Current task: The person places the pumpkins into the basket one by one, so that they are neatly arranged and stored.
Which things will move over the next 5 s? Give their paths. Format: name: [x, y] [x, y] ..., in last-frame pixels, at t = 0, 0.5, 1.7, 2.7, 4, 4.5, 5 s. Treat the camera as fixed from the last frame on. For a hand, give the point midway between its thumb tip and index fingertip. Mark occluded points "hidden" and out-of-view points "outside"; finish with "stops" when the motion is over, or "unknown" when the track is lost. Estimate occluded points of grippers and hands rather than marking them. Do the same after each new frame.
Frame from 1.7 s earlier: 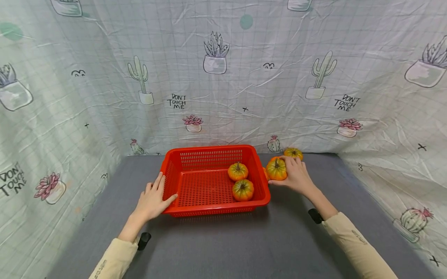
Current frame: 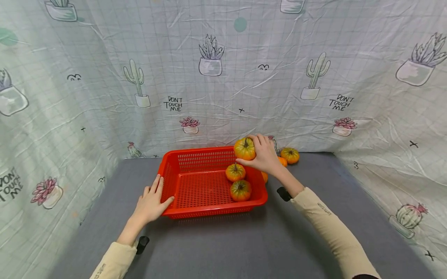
small orange pumpkin: [245, 150] [229, 140] [212, 154] [214, 162] [215, 169] [212, 172] [213, 173]
right hand: [241, 149] [225, 139] [209, 154] [210, 163] [210, 168] [211, 171] [212, 171]

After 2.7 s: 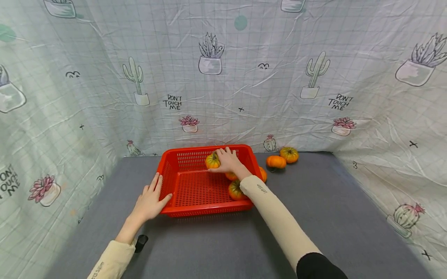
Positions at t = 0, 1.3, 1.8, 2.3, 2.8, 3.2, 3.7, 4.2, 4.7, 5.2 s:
small orange pumpkin: [213, 161] [215, 168] [211, 171] stops
right hand: [210, 162] [209, 167] [211, 169] [212, 169] [212, 169] [210, 161] [218, 159] [235, 170] [250, 180] [260, 181]

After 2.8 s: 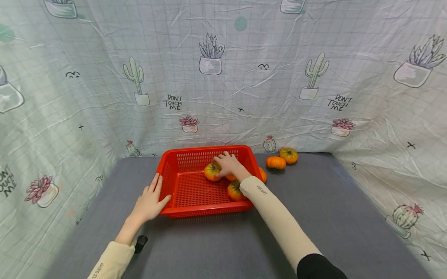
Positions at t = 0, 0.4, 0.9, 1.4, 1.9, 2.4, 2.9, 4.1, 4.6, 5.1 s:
right hand: [212, 169] [210, 161] [218, 158] [235, 169] [250, 179] [259, 181] [264, 179] [259, 176] stops

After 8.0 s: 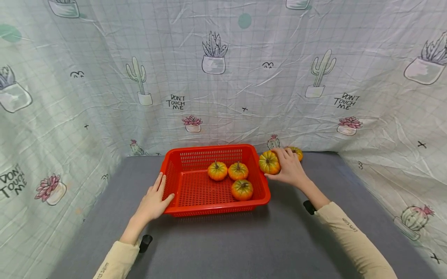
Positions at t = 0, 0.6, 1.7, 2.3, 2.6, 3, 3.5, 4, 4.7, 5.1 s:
small orange pumpkin: [270, 163] [263, 164] [245, 162] [232, 160] [225, 156] [219, 156] [211, 168] [211, 177] [216, 186] [218, 188]
right hand: [267, 163] [260, 165] [242, 161] [228, 158] [220, 155] [214, 156] [207, 168] [206, 177] [211, 187] [213, 189]

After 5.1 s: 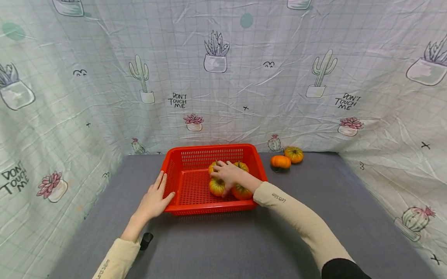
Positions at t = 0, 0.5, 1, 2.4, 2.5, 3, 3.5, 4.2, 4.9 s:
right hand: [214, 187] [215, 188] [213, 180] [255, 168] [258, 167] [276, 166] [280, 164] stops

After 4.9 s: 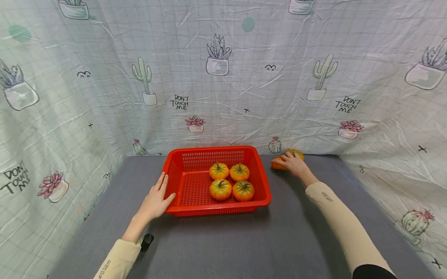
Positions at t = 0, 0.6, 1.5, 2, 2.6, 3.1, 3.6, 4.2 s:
small orange pumpkin: [279, 164] [284, 166] [289, 170] [286, 172] [280, 174] [279, 170] [276, 167] [270, 164]
right hand: [280, 165] [283, 166] [284, 173] [284, 175] [277, 177] [277, 173] [273, 170] [266, 169]

